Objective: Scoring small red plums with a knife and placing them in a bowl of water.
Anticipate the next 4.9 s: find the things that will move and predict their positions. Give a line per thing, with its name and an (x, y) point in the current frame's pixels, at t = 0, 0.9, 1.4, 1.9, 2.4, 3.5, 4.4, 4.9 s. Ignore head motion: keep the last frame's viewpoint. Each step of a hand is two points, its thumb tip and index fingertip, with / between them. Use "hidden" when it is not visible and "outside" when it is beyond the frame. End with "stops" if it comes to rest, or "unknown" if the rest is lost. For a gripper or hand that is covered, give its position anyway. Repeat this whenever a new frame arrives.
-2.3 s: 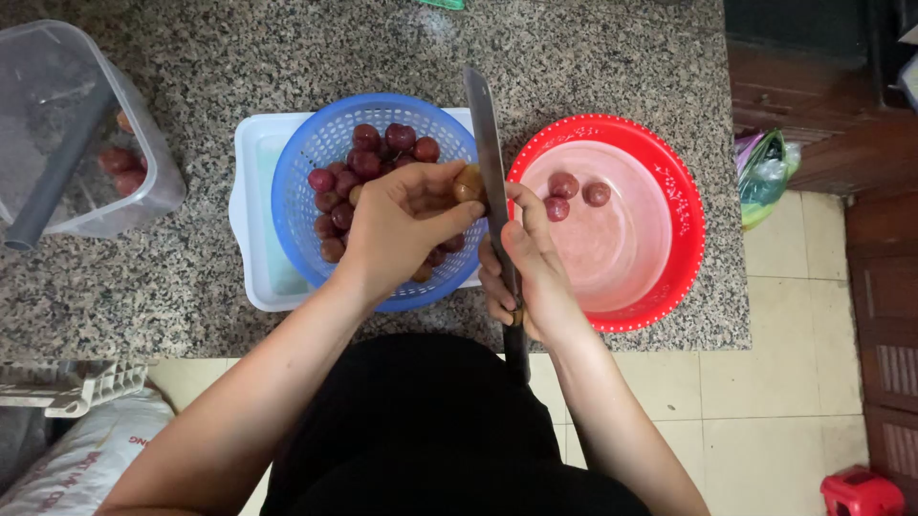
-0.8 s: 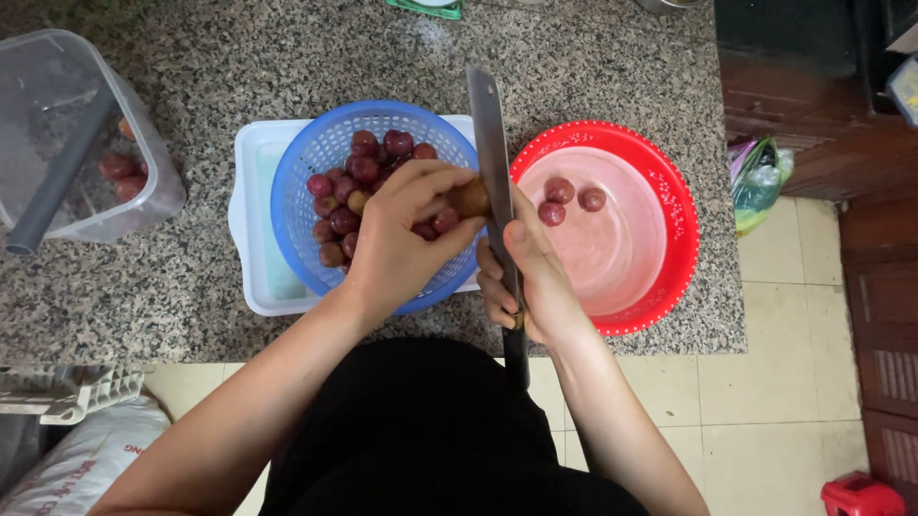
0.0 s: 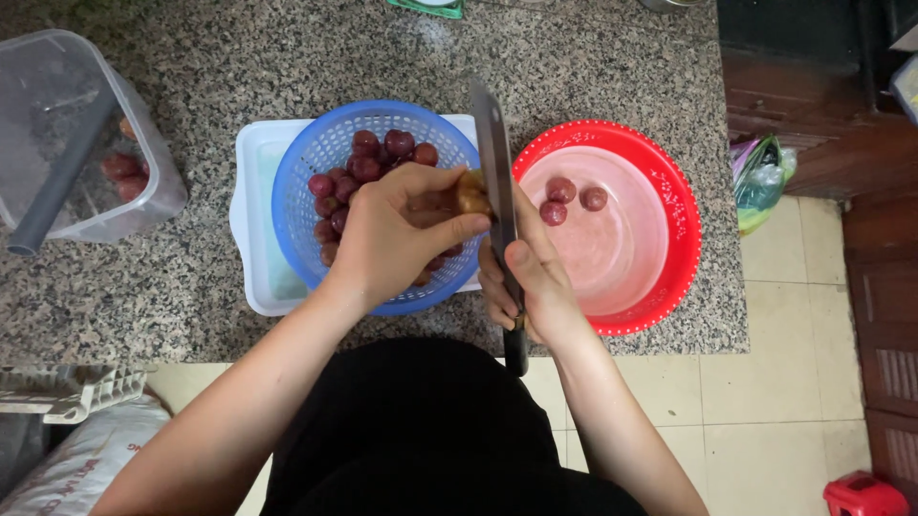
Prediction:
large knife with black handle: (502, 222) (508, 219) (499, 220) (505, 221) (500, 225) (525, 231) (722, 314) (673, 279)
yellow-brown plum: (473, 193) (481, 204) (468, 192) (475, 196) (465, 193) (498, 204) (569, 216) (593, 220)
left hand: (475, 221)/(465, 173) (473, 231)/(482, 175) (474, 218)/(463, 172) (461, 225)/(469, 169) (464, 221)/(466, 164) (498, 230)/(504, 180) (611, 227)/(638, 198) (422, 161)/(424, 149)
right hand: (526, 247)/(502, 179) (538, 227)/(504, 177) (526, 244)/(493, 174) (532, 242)/(498, 180) (531, 239)/(496, 182) (558, 221)/(528, 192) (777, 295)/(703, 273) (729, 252)/(647, 244)

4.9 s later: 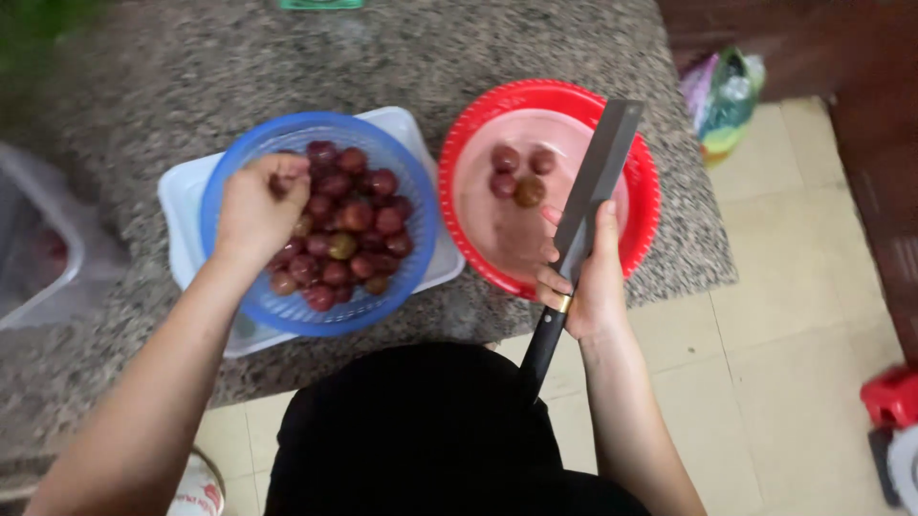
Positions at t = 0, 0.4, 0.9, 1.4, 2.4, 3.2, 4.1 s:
large knife with black handle: (575, 244) (466, 218) (458, 248) (454, 241) (397, 233) (385, 249) (390, 240)
dark red plum: (382, 182) (382, 182) (382, 182) (371, 182) (378, 206) (363, 198) (375, 206)
left hand: (304, 180)/(305, 167) (260, 238)/(263, 221) (321, 194)/(323, 184) (379, 199)/(358, 184) (356, 224)/(372, 190) (353, 224)/(345, 193) (365, 237)/(345, 197)
right hand: (620, 206)/(546, 214) (480, 171)/(435, 204) (465, 213)/(433, 230) (461, 216)/(447, 220) (420, 217)/(397, 261) (387, 254)/(385, 198) (402, 234)/(388, 198)

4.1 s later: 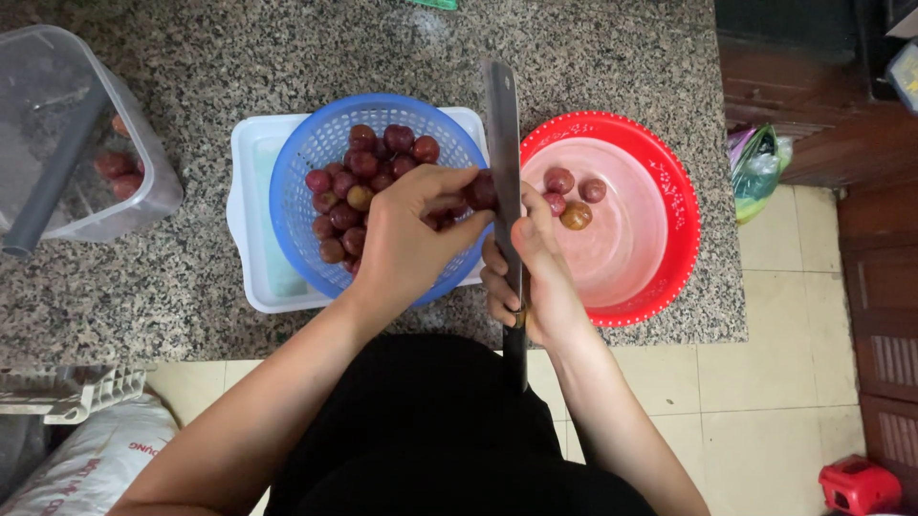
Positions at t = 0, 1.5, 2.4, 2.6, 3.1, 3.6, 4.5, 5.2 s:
large knife with black handle: (509, 222) (502, 213) (497, 218) (502, 227) (491, 219) (501, 219) (510, 218) (512, 227)
dark red plum: (482, 189) (477, 178) (478, 176) (494, 178) (494, 185) (481, 163) (471, 178) (474, 175)
left hand: (484, 214)/(472, 173) (459, 170)/(458, 154) (476, 202)/(471, 150) (460, 174)/(475, 166) (469, 195)/(479, 174) (473, 191)/(467, 151) (467, 202)/(476, 154) (471, 193)/(471, 160)
right hand: (534, 218)/(509, 183) (526, 225)/(499, 162) (511, 232)/(505, 168) (509, 243)/(523, 169) (498, 266)/(516, 174) (508, 233)/(507, 161) (540, 223)/(495, 184) (543, 228)/(500, 190)

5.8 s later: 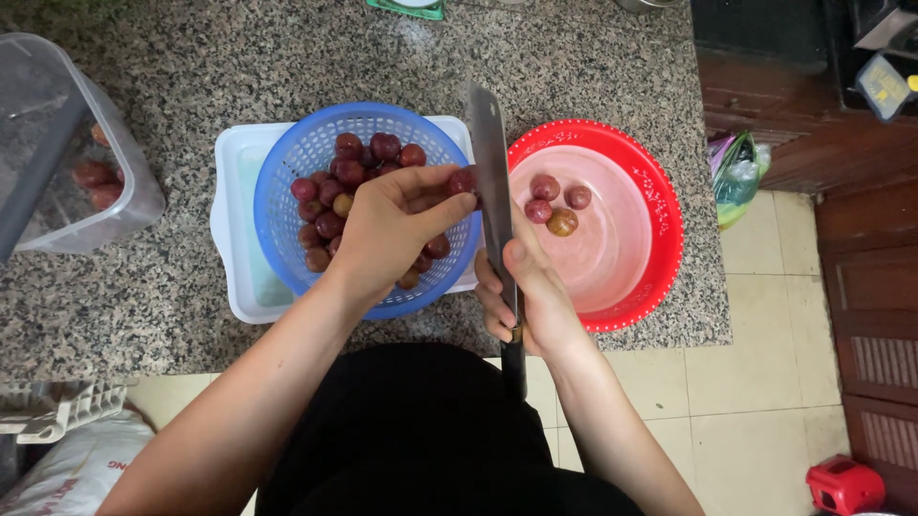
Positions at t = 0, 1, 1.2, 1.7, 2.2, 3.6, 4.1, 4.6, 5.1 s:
large knife with black handle: (501, 238) (492, 235) (497, 227) (488, 223) (487, 221) (459, 232) (463, 235) (483, 235) (474, 233)
dark red plum: (463, 185) (461, 188) (471, 189) (463, 191) (467, 190) (467, 201) (477, 199) (479, 186) (476, 197)
left hand: (465, 205)/(462, 175) (466, 207)/(459, 172) (472, 214)/(464, 173) (464, 214)/(460, 177) (450, 183)/(455, 165) (441, 201)/(456, 208) (452, 213)/(467, 189) (464, 212)/(466, 165) (450, 198)/(469, 181)
right hand: (521, 241)/(492, 189) (505, 235)/(498, 185) (510, 222)/(495, 185) (505, 221)/(493, 181) (500, 230)/(499, 180) (460, 275)/(494, 194) (466, 281)/(503, 185) (490, 261)/(501, 177) (469, 276)/(504, 189)

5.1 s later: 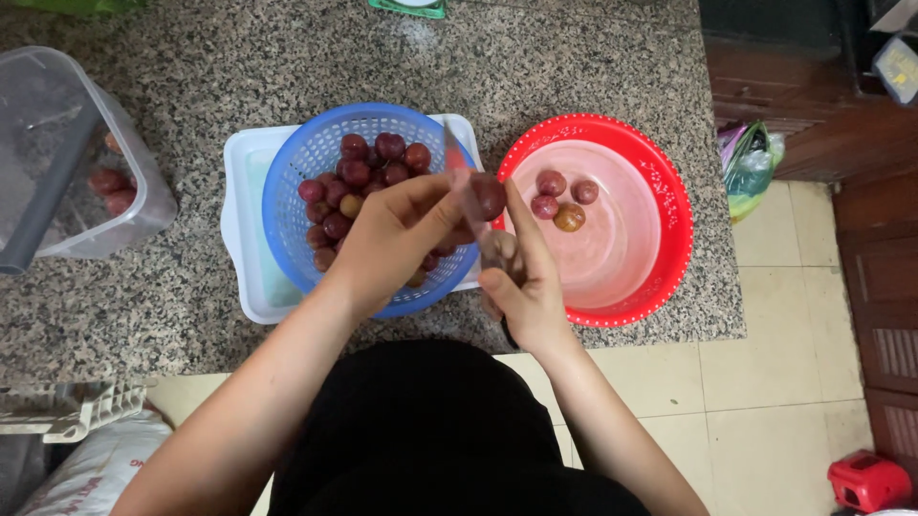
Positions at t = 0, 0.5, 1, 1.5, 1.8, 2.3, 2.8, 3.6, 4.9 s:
large knife with black handle: (482, 232) (491, 233) (503, 238) (499, 232) (529, 225) (526, 229) (529, 229) (521, 235) (507, 239)
dark red plum: (483, 196) (495, 196) (489, 191) (470, 176) (460, 178) (472, 199) (480, 198) (473, 195) (481, 205)
left hand: (458, 198)/(476, 180) (480, 206)/(490, 177) (485, 213)/(482, 167) (469, 200)/(462, 155) (452, 206)/(452, 153) (454, 207)/(461, 178) (463, 211)/(474, 181) (475, 221)/(468, 171) (477, 219)/(474, 195)
right hand: (477, 275)/(513, 188) (485, 272)/(520, 185) (508, 259)/(513, 178) (507, 249)/(501, 178) (559, 235)/(507, 273) (558, 224)/(499, 191) (567, 222)/(519, 282) (561, 233)/(509, 293) (530, 240)/(506, 191)

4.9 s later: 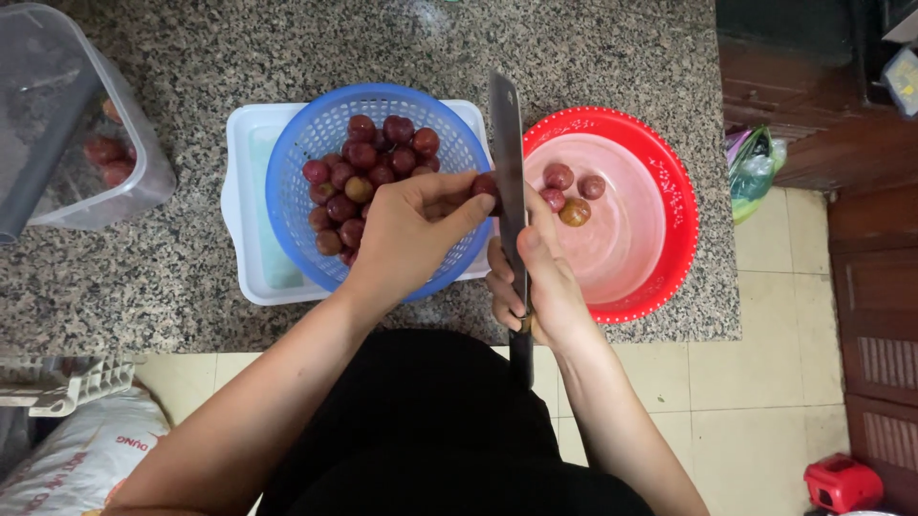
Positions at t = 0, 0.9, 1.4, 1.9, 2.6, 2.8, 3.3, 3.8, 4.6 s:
large knife with black handle: (514, 226) (498, 226) (504, 225) (494, 229) (498, 234) (479, 238) (481, 234) (492, 235) (514, 237)
dark red plum: (488, 191) (478, 194) (481, 195) (478, 190) (483, 189) (471, 195) (471, 181) (483, 187) (484, 182)
left hand: (483, 205)/(480, 180) (474, 207)/(473, 184) (478, 223)/(476, 177) (470, 210)/(472, 177) (455, 190)/(469, 166) (444, 187)/(467, 189) (455, 200)/(463, 173) (471, 213)/(467, 168) (484, 200)/(476, 166)
right hand: (539, 228)/(514, 177) (511, 235)/(507, 176) (532, 231)/(500, 175) (514, 267)/(506, 174) (504, 257)/(511, 179) (475, 264)/(500, 185) (477, 261)/(503, 178) (496, 253)/(509, 178) (540, 217)/(511, 189)

